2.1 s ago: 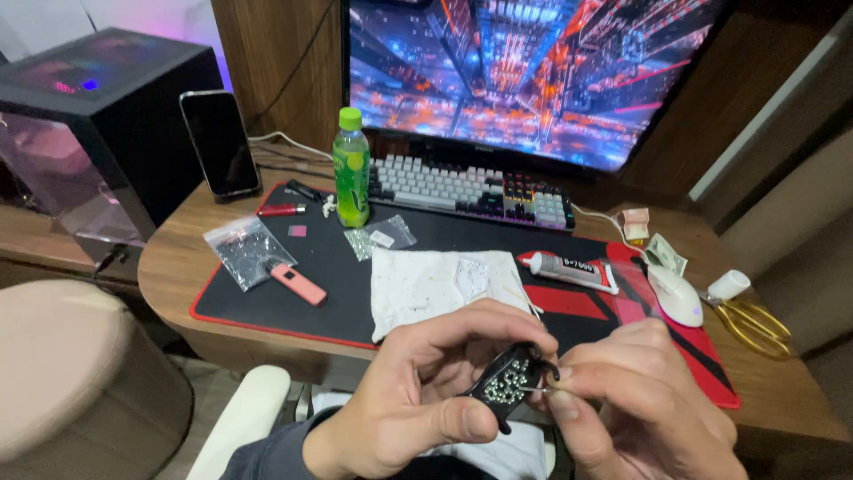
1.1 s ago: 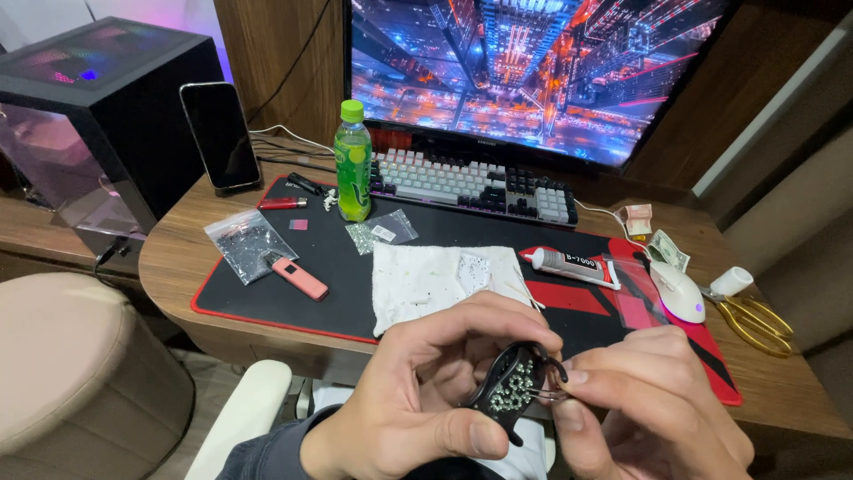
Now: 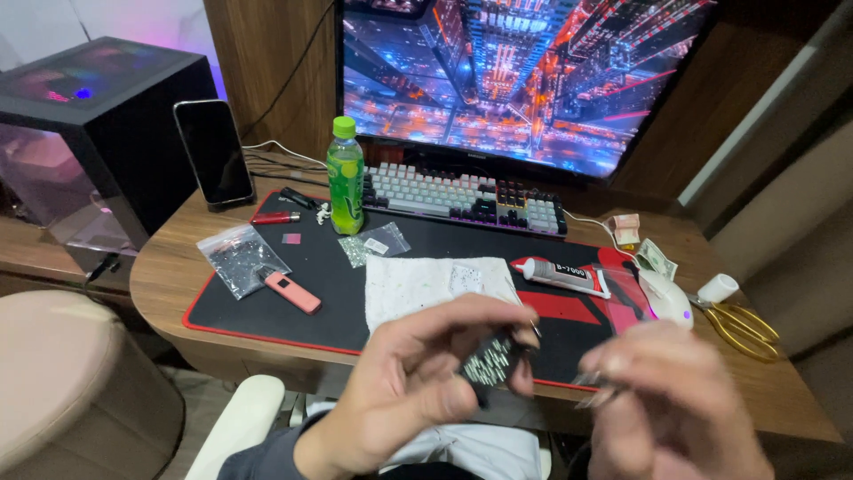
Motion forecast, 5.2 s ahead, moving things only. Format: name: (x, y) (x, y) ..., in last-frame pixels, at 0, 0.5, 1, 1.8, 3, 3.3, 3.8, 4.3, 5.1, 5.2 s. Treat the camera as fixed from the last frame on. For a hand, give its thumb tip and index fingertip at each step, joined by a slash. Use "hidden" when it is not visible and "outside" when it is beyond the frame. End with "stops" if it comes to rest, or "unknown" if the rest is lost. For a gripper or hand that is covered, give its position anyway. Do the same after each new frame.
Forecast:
black hair claw clip with rhinestones: (490, 363) (360, 261) (380, 267) (430, 291) (450, 299) (465, 331) (497, 367) (497, 367) (506, 401) (505, 401)
curved metal tweezers: (597, 391) (554, 353) (535, 336) (522, 331) stops
silver cuticle pusher tool: hidden (529, 323) (541, 304) (564, 265) (581, 245) (599, 297) (722, 417) (679, 415) (649, 370) (648, 369)
left hand: (468, 395)/(527, 319) (299, 259)/(393, 222) (331, 257)/(415, 237) (402, 301)/(450, 259) (423, 306)/(469, 270) (438, 350)/(494, 289) (451, 374)/(539, 336) (466, 381)/(530, 336) (471, 380)/(531, 390) (469, 378)/(529, 391)
right hand: (623, 380)/(617, 366) (533, 294)/(530, 301) (510, 288)/(517, 300) (562, 243)/(567, 228) (571, 262)/(566, 200) (592, 261)/(608, 216) (644, 395)/(604, 335) (633, 406)/(627, 363) (585, 393)/(579, 377) (584, 392)/(579, 375)

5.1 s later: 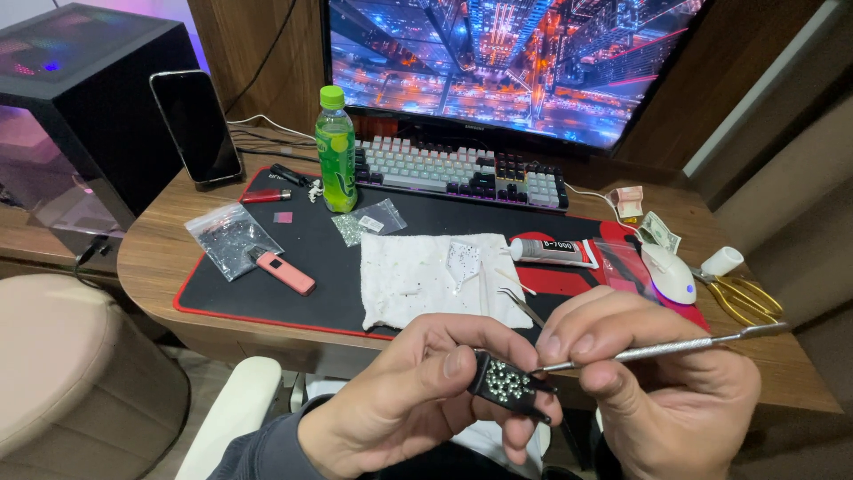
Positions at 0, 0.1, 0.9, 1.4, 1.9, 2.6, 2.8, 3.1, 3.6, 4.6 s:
silver cuticle pusher tool: (660, 349) (659, 348) (655, 347) (646, 343) (643, 341) (640, 337) (641, 339) (643, 343) (654, 353) (645, 354)
left hand: (468, 363)/(532, 370) (465, 360)/(530, 371) (473, 368)/(529, 374) (474, 364)/(527, 372) (473, 362)/(526, 372) (480, 352)/(526, 383) (481, 354)/(527, 386) (478, 359)/(526, 386) (478, 367)/(525, 383) (480, 368)/(521, 393)
right hand: (591, 376)/(583, 358) (589, 374)/(584, 355) (588, 372)/(575, 359) (584, 364)/(575, 355) (582, 364)/(571, 352) (585, 371)/(566, 359) (584, 374)/(565, 363) (578, 376)/(563, 367) (576, 375)/(559, 367) (570, 360)/(551, 361)

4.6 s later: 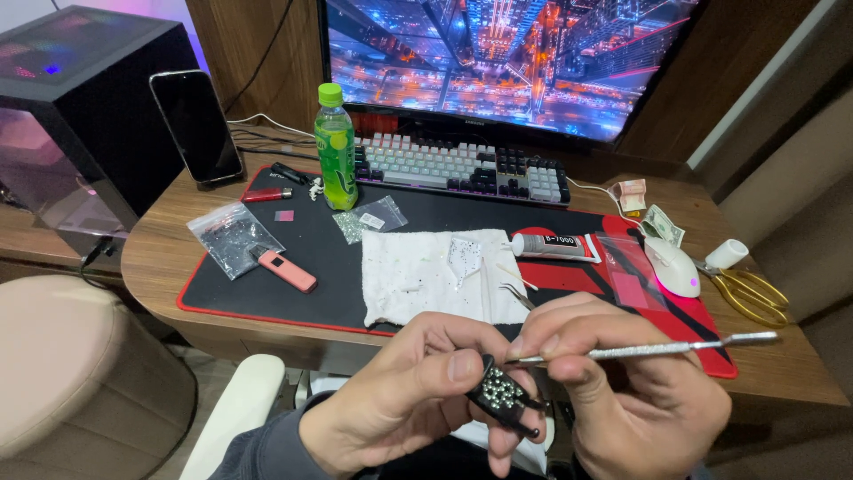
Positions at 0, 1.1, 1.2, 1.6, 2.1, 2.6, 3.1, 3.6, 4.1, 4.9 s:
silver cuticle pusher tool: (642, 351) (656, 371) (657, 370) (659, 372) (659, 377) (659, 381) (659, 375) (659, 377) (662, 369) (663, 369)
left hand: (477, 365)/(519, 390) (474, 363)/(525, 382) (472, 365)/(522, 380) (473, 365)/(518, 379) (472, 361)/(518, 374) (473, 360)/(515, 375) (478, 378)/(517, 388) stops
right hand: (566, 357)/(548, 358) (578, 393)/(560, 377) (574, 390)/(557, 374) (574, 386)/(562, 372) (572, 375)/(559, 370) (567, 378)/(552, 368) (578, 396)/(560, 380) (574, 399)/(559, 385) (579, 395)/(562, 383) (582, 395)/(561, 381)

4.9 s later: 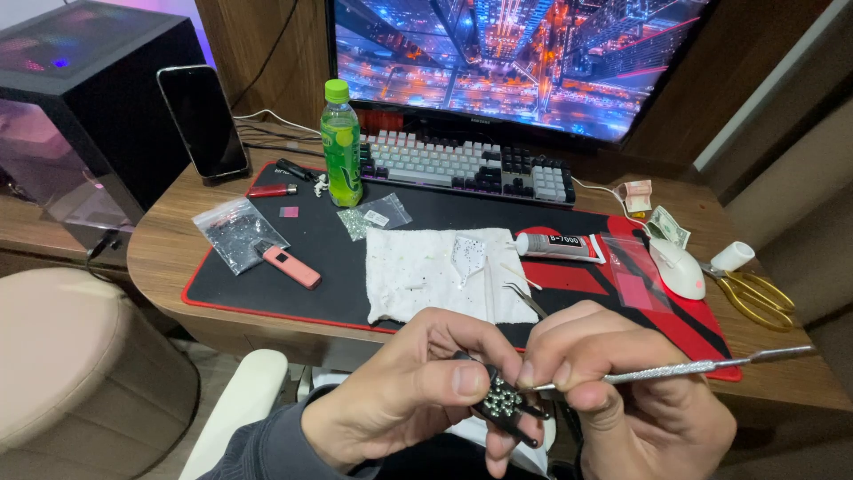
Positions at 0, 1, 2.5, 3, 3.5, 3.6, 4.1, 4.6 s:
black hair claw clip with rhinestones: (501, 400) (500, 403) (465, 300) (497, 356) (494, 362) stops
curved metal tweezers: (529, 301) (529, 301) hidden (616, 341) (537, 368) (537, 362) (526, 355) (527, 355)
silver cuticle pusher tool: (669, 371) (671, 365) hidden (530, 293) stops
left hand: (483, 380)/(521, 388) (482, 377)/(518, 389) (468, 346)/(479, 263) (492, 431)/(510, 308) (503, 442)/(505, 313) (508, 445)/(503, 313) (515, 443)/(502, 317) (516, 445)/(506, 318)
right hand: (588, 396)/(566, 381) (591, 393)/(569, 388) (528, 302)/(532, 303) (621, 351)/(612, 321) (554, 371)/(551, 343) (552, 359)/(555, 341) (539, 359)/(544, 339) (543, 355)/(548, 343)

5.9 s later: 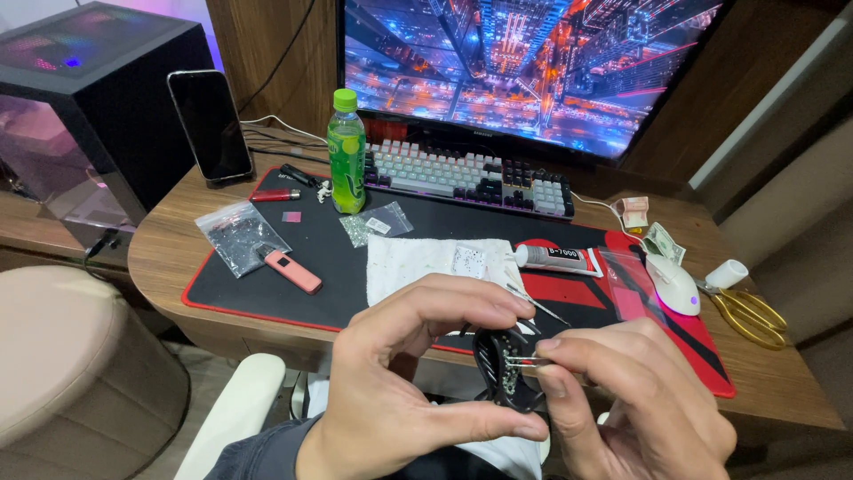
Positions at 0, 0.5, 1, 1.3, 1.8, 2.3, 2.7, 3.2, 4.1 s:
black hair claw clip with rhinestones: (503, 367) (501, 368) (493, 341) (473, 299) (456, 291) (434, 278) (446, 281) (473, 305) (503, 356)
curved metal tweezers: (533, 361) (532, 368) (544, 365) (545, 361) (524, 349) (520, 348) (511, 344) (556, 327) (543, 364)
left hand: (533, 442)/(504, 325) (537, 446)/(507, 327) (523, 402)/(491, 299) (508, 348)/(498, 334) (502, 352)/(504, 338) (468, 309)/(487, 332) (492, 331)/(493, 335) (496, 339)/(472, 274) (479, 332)/(524, 308)
right hand: (554, 360)/(552, 347) (548, 365)/(547, 356) (559, 369)/(556, 341) (556, 371)/(561, 344) (523, 347)/(536, 343) (531, 343)/(534, 340) (512, 344)/(523, 340) (566, 343)/(577, 311) (553, 358)/(551, 345)

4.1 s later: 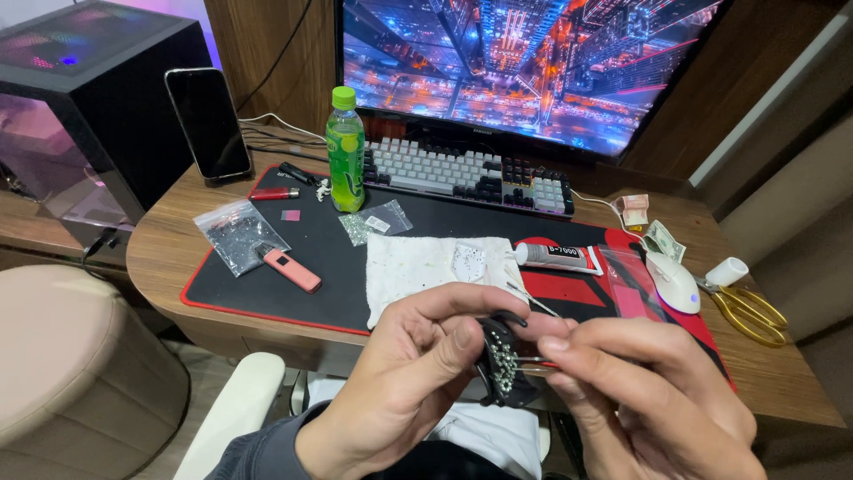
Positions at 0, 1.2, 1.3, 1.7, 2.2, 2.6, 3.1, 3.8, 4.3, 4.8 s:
left hand: (477, 333)/(523, 309) (487, 365)/(510, 317) (488, 365)/(510, 319) (491, 366)/(512, 320) (501, 360)/(522, 321) (495, 360)/(516, 317) (495, 359)/(517, 320) (500, 358)/(523, 319) (492, 350)/(516, 313) (496, 350)/(515, 312)

